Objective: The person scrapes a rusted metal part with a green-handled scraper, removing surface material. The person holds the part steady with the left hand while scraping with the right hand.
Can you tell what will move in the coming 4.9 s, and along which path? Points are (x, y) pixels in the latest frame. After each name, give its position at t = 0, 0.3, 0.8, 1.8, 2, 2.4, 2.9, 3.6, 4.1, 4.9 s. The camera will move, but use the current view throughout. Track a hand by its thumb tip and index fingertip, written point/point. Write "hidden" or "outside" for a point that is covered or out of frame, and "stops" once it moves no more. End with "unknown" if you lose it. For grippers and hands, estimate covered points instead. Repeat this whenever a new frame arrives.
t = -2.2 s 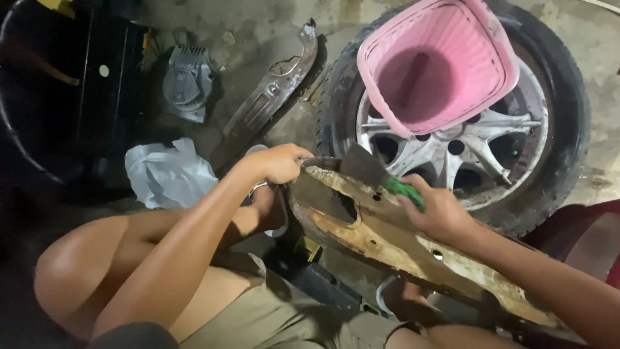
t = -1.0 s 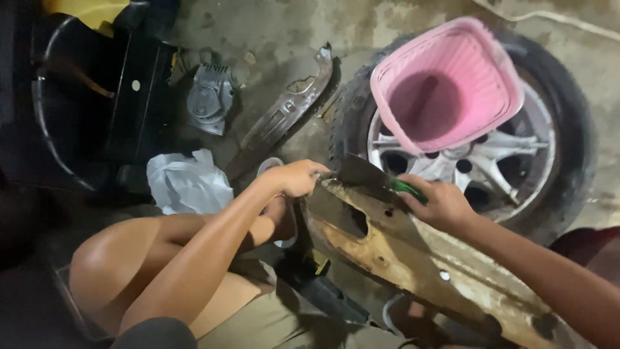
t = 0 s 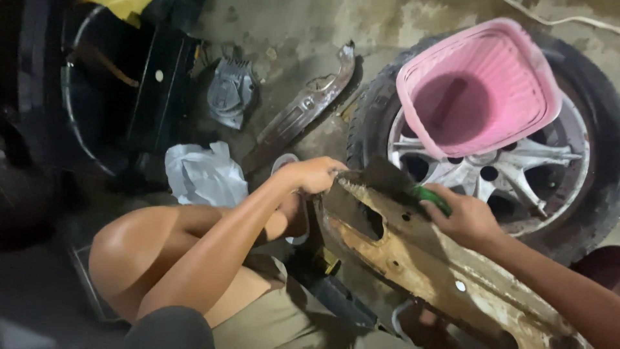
green-handled scraper: (407, 188) (403, 187) (393, 184) (394, 182) (387, 182) (391, 183) (399, 185) (391, 187) (403, 187) (398, 182)
right hand: (428, 207)/(425, 188) (422, 207)/(423, 187) (410, 204)/(407, 184) (415, 198)/(411, 178) (411, 200)/(406, 180) (410, 200)/(405, 182) (418, 205)/(416, 186) (409, 204)/(409, 186) (420, 209)/(421, 190) (413, 203)/(414, 185)

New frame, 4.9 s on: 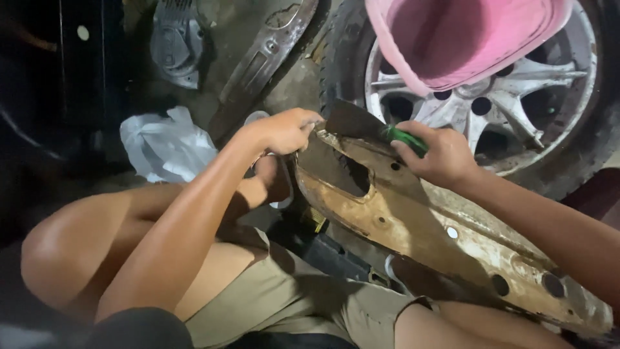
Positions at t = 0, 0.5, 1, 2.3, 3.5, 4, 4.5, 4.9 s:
green-handled scraper: (378, 129) (385, 129) (379, 127) (372, 136) (365, 127) (374, 128) (360, 140) (364, 147)
left hand: (310, 137)/(321, 129) (308, 132)/(317, 130) (307, 132)/(315, 127) (309, 130)/(313, 137) (304, 131)/(315, 133) (294, 134)/(302, 126) (302, 135)/(303, 131) (307, 140)/(310, 142)
right hand: (396, 150)/(396, 130) (405, 151)/(400, 127) (405, 141)/(397, 121) (390, 155)/(389, 134) (391, 137)/(382, 117) (395, 143)/(388, 125) (374, 164)/(372, 145) (381, 170)/(381, 151)

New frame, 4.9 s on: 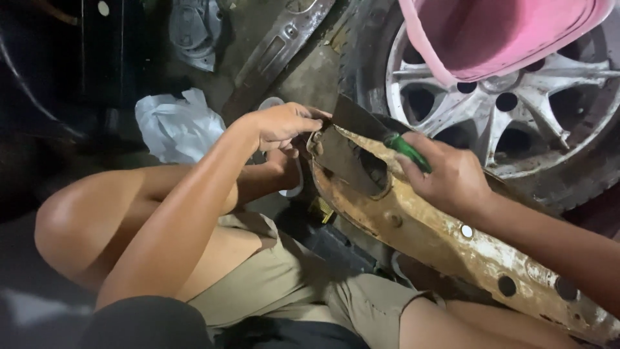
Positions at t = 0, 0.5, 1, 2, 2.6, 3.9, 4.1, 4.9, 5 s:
green-handled scraper: (382, 134) (383, 138) (378, 135) (385, 127) (386, 180) (399, 139) (399, 140) (401, 131) (402, 130)
left hand: (324, 123)/(327, 126) (324, 126)/(331, 125) (323, 123)/(329, 127) (324, 126)/(332, 120) (324, 126)/(338, 119) (328, 135)/(342, 126) (321, 132)/(339, 124) stops
right hand: (398, 159)/(399, 140) (399, 166)/(400, 145) (395, 161)/(397, 142) (404, 148)/(402, 130) (428, 208)/(404, 175) (419, 167)/(407, 132) (421, 166)/(411, 130) (423, 151)/(409, 124) (423, 149)/(410, 123)

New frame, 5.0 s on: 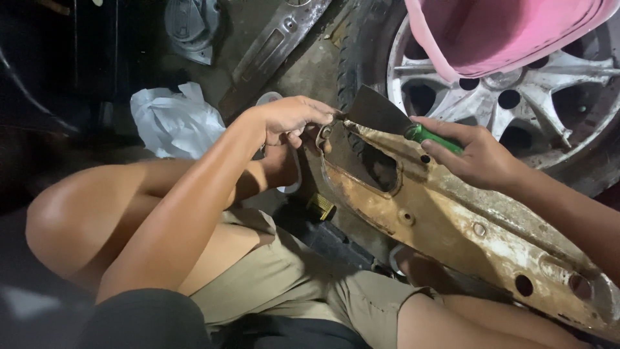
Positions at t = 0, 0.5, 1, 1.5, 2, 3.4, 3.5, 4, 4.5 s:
green-handled scraper: (405, 127) (403, 125) (389, 128) (389, 121) (388, 129) (393, 132) (397, 128) (404, 128) (404, 125)
left hand: (330, 119)/(337, 115) (327, 123)/(341, 120) (330, 129)/(343, 121) (322, 130)/(332, 126) (317, 142)/(333, 121) (329, 130)/(339, 108) stops
right hand: (426, 147)/(412, 120) (422, 141)/(410, 120) (403, 151)/(399, 125) (411, 136)/(401, 117) (421, 138)/(396, 123) (420, 157)/(401, 127) (418, 149)/(406, 118) (428, 147)/(408, 123) (423, 144)/(398, 124)

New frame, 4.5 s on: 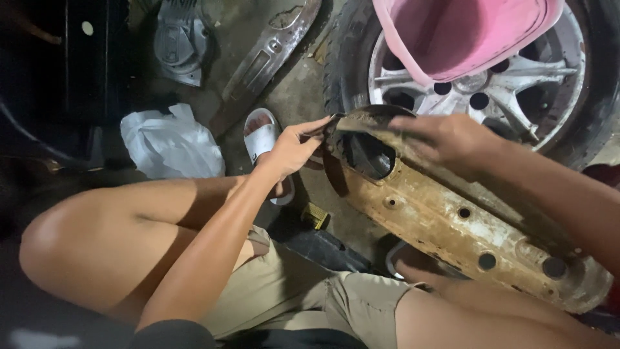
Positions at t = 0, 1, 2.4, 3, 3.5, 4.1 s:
green-handled scraper: (389, 128) (389, 124) (390, 133) (390, 136) (393, 147) (391, 138)
left hand: (320, 138)/(329, 119) (324, 135)/(333, 139) (321, 136)/(331, 118) (331, 138)/(338, 120) (329, 134)/(341, 116) (324, 138)/(341, 115)
right hand: (409, 145)/(384, 128) (408, 139)/(394, 120) (408, 151)/(394, 134) (403, 152)/(394, 132) (404, 162)/(403, 140) (398, 156)/(397, 133)

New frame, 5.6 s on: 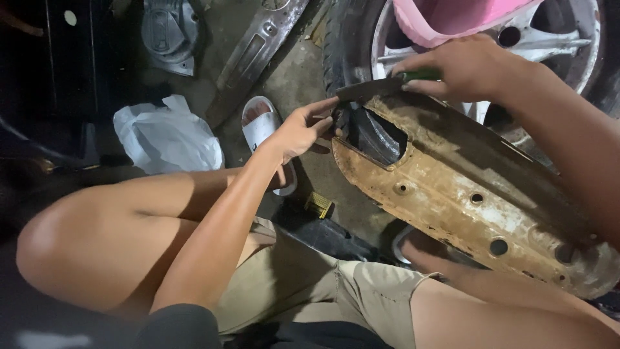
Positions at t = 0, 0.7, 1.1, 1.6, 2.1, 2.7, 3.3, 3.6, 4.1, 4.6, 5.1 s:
green-handled scraper: (392, 83) (398, 98) (446, 152) (375, 133) (361, 138) (349, 138) (341, 145) (353, 151) (382, 134) (392, 127) (396, 134)
long rusted metal part with holes: (473, 192) (475, 189) (475, 196) (472, 195) (472, 199) (481, 195) (482, 197) (482, 192) (464, 205) (473, 206) (478, 198)
left hand: (330, 120)/(339, 100) (330, 116)/(343, 98) (331, 116)/(340, 92) (329, 121)/(336, 94) (335, 121)/(343, 101) (339, 135)/(346, 111) (337, 145)/(346, 117) (344, 140)/(351, 116) (334, 153)/(342, 126) (334, 149)/(340, 123) (340, 142)/(345, 119)
right hand: (407, 87)/(394, 71) (415, 113)/(403, 102) (454, 170)/(451, 149) (373, 164)/(375, 133) (363, 154)/(370, 131) (344, 172)/(355, 166) (323, 179)/(344, 177) (354, 175)/(361, 174) (379, 146)/(396, 145) (394, 141)/(399, 131) (403, 153)/(398, 136)

